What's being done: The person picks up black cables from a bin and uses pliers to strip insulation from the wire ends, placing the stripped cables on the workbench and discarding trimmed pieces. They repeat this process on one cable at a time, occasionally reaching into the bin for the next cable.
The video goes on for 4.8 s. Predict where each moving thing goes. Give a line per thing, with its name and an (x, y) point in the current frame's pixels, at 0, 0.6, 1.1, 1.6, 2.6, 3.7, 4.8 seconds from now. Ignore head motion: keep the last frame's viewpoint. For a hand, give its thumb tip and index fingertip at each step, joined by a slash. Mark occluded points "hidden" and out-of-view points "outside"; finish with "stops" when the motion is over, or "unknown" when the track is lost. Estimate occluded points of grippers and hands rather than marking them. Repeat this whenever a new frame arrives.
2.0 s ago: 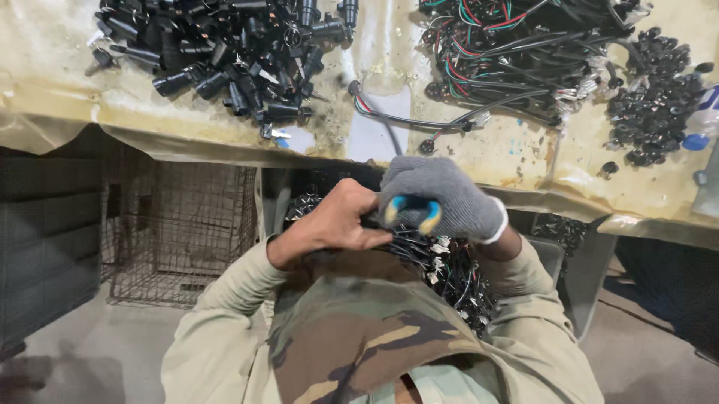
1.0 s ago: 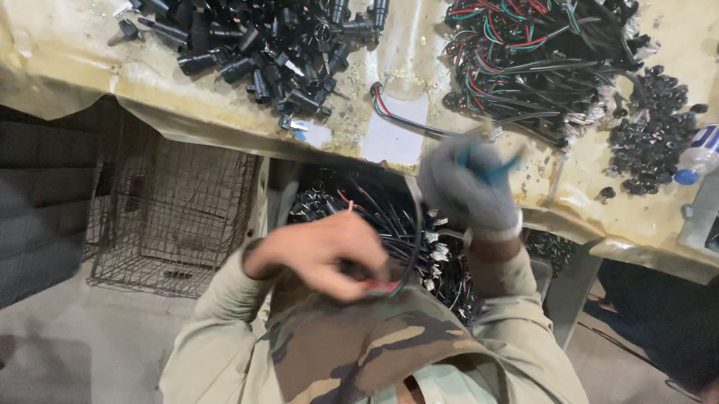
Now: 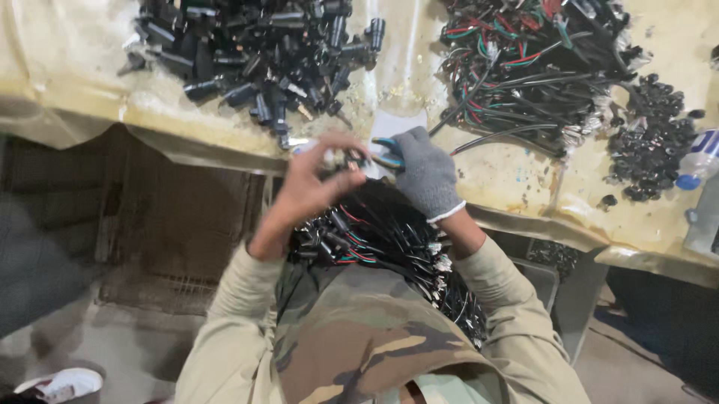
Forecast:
blue and yellow pliers: (388, 155) (418, 241) (497, 266) (523, 307) (426, 169) (413, 173) (393, 178)
black cable with connector: (447, 118) (401, 155) (415, 188) (441, 219) (381, 269) hidden hidden
black lock barrel: (346, 160) (376, 237) (395, 267) (405, 284) hidden hidden hidden
left hand: (361, 175)/(360, 146) (390, 255)/(394, 234) (412, 280)/(415, 258) (425, 295)/(424, 275) (340, 273)/(356, 243) (383, 203)/(397, 182) (564, 113)/(556, 106)
right hand: (390, 166)/(396, 144) (401, 241)/(401, 225) (483, 286)/(467, 279) (502, 314)/(474, 311) (422, 170)/(427, 157) (408, 173)/(421, 160) (399, 178)/(406, 172)

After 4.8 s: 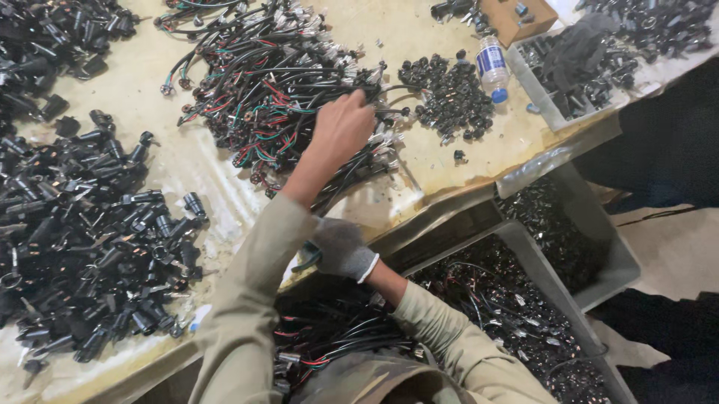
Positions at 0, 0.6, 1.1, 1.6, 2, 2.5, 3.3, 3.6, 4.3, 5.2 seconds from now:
blue and yellow pliers: (308, 257) (316, 258) (301, 257) (303, 254) (303, 253) (306, 254) (303, 257) (299, 258) (409, 141) (271, 266)
bunch of black cables: (368, 99) (375, 97) (327, 37) (321, 40) (309, 26) (265, 14) hidden hidden hidden hidden
black cable with connector: hidden hidden hidden hidden hidden hidden (345, 70) (303, 37) hidden hidden
left hand: (367, 123)/(360, 123) (374, 118)/(370, 104) (343, 43)/(335, 38) (325, 21)/(334, 20) outside outside (344, 111)/(327, 105) (310, 80)/(294, 77) (191, 143)/(147, 114) (225, 187)/(199, 191)
right hand: (312, 252)/(313, 244) (309, 255)/(318, 246) (310, 256)/(297, 238) (308, 256)/(299, 240) (310, 256)/(298, 239) (308, 254)/(296, 238) (309, 257)/(301, 239) (299, 261)/(297, 241) (363, 144)/(366, 139) (281, 276)/(268, 256)

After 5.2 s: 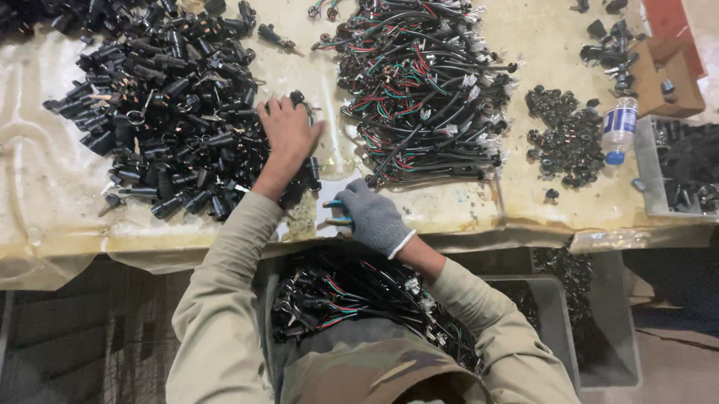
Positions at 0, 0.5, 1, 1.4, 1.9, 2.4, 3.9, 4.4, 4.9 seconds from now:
blue and yellow pliers: (339, 212) (352, 211) (361, 209) (404, 222) (373, 284) (449, 292) (370, 230) (367, 217) (457, 240)
black lock barrel: hidden (283, 129) (317, 186) (333, 228) (348, 299) (375, 330) hidden hidden hidden
black cable with connector: hidden hidden (411, 150) (432, 162) (357, 220) (387, 247) hidden hidden hidden
black lock barrel: hidden hidden hidden hidden hidden hidden (298, 229) (377, 285) (352, 280)
black cable with connector: hidden hidden hidden hidden hidden hidden (412, 161) (408, 159) (424, 194)
left hand: (326, 124)/(301, 117) (302, 151)/(308, 134) (336, 206)/(320, 168) (329, 227)/(343, 213) (366, 310)/(364, 290) (392, 338)/(387, 317) (319, 218)/(296, 213) (399, 298)/(390, 280) (378, 285)/(371, 281)
right hand: (343, 225)/(342, 202) (346, 223)/(355, 204) (355, 220)/(365, 202) (388, 230)/(399, 217) (356, 297)/(355, 279) (432, 320)/(424, 326) (376, 237)/(376, 223) (363, 228)/(377, 211) (403, 244)/(414, 233)

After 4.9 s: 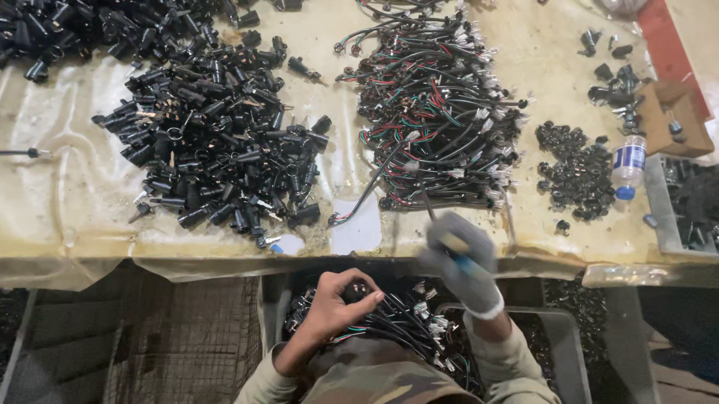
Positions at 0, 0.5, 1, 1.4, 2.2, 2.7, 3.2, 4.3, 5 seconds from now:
blue and yellow pliers: (461, 255) (388, 283) (459, 314) (400, 225) (366, 239) (372, 238) (389, 278) (412, 262) (366, 207)
black lock barrel: (356, 292) (364, 294) (386, 340) (335, 349) hidden hidden hidden hidden hidden
black cable with connector: (429, 210) (347, 249) (372, 272) (402, 345) hidden hidden hidden hidden hidden
black lock barrel: (304, 215) (304, 215) (304, 215) (304, 215) (323, 228) (354, 290) (359, 282) (366, 327) hidden
black cable with connector: (374, 180) (374, 180) (374, 180) (374, 180) (398, 189) (390, 181) (335, 243) (353, 257) hidden
black cable with connector: hidden hidden hidden hidden hidden hidden (373, 200) (373, 200) (369, 219)
left hand: (382, 298)/(375, 293) (380, 305)/(385, 287) (408, 341)/(403, 322) (349, 371)/(358, 353) (337, 242)/(322, 225) (380, 300)/(375, 291) (376, 304)/(373, 285) (379, 347)/(375, 330) (335, 125)/(328, 113)
right hand: (408, 256)/(419, 246) (373, 292)/(384, 277) (435, 319)/(427, 331) (383, 239)/(385, 235) (364, 252)/(370, 228) (364, 254)/(371, 236) (365, 284)/(365, 271) (382, 274)/(390, 277) (358, 216)/(362, 207)

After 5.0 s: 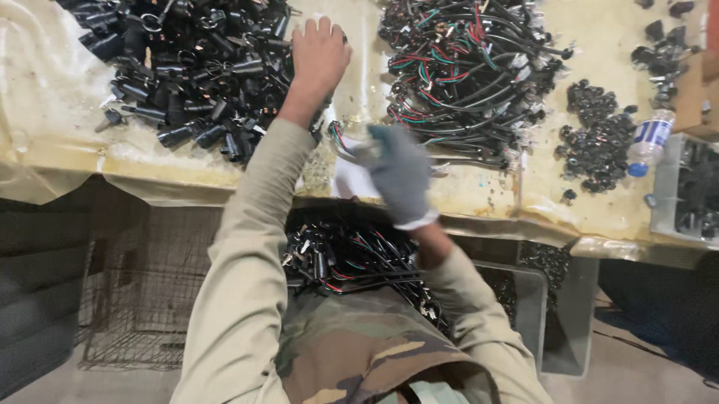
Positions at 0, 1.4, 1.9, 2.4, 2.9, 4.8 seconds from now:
blue and yellow pliers: (375, 144) (437, 239) (448, 254) (499, 301) (498, 223) (409, 160)
black cable with connector: (376, 157) (409, 175) (361, 220) (401, 238) (390, 282) hidden
black lock barrel: (335, 39) (360, 243) (364, 260) (390, 311) (337, 316) hidden
left hand: (347, 40)/(340, 23) (375, 257)/(375, 242) (376, 264)/(380, 246) (401, 324)/(410, 285) (347, 333)/(363, 316) (289, 398)/(342, 380)
right hand: (364, 153)/(371, 143) (394, 226)/(399, 214) (399, 240)/(413, 246) (480, 313)/(450, 321) (484, 196)/(463, 230) (404, 153)/(418, 153)

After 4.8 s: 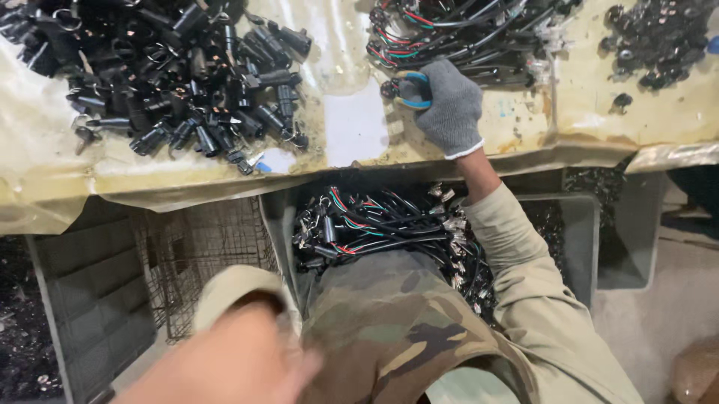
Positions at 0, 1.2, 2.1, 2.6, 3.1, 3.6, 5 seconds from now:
blue and yellow pliers: (412, 90) (420, 87) (423, 91) (423, 92) (404, 25) (388, 138) (443, 230)
black lock barrel: hidden hidden hidden hidden hidden (289, 57) (381, 228)
left hand: outside (293, 295)/(549, 357) (412, 318)/(521, 350) outside (383, 233)/(380, 214) (299, 86)/(305, 54) (404, 241)/(401, 221)
right hand: (404, 83)/(421, 78) (410, 87)/(421, 79) (413, 89)/(426, 80) (415, 89)/(425, 82) (407, 26)/(417, 15) (391, 150)/(382, 138) (416, 239)/(406, 218)

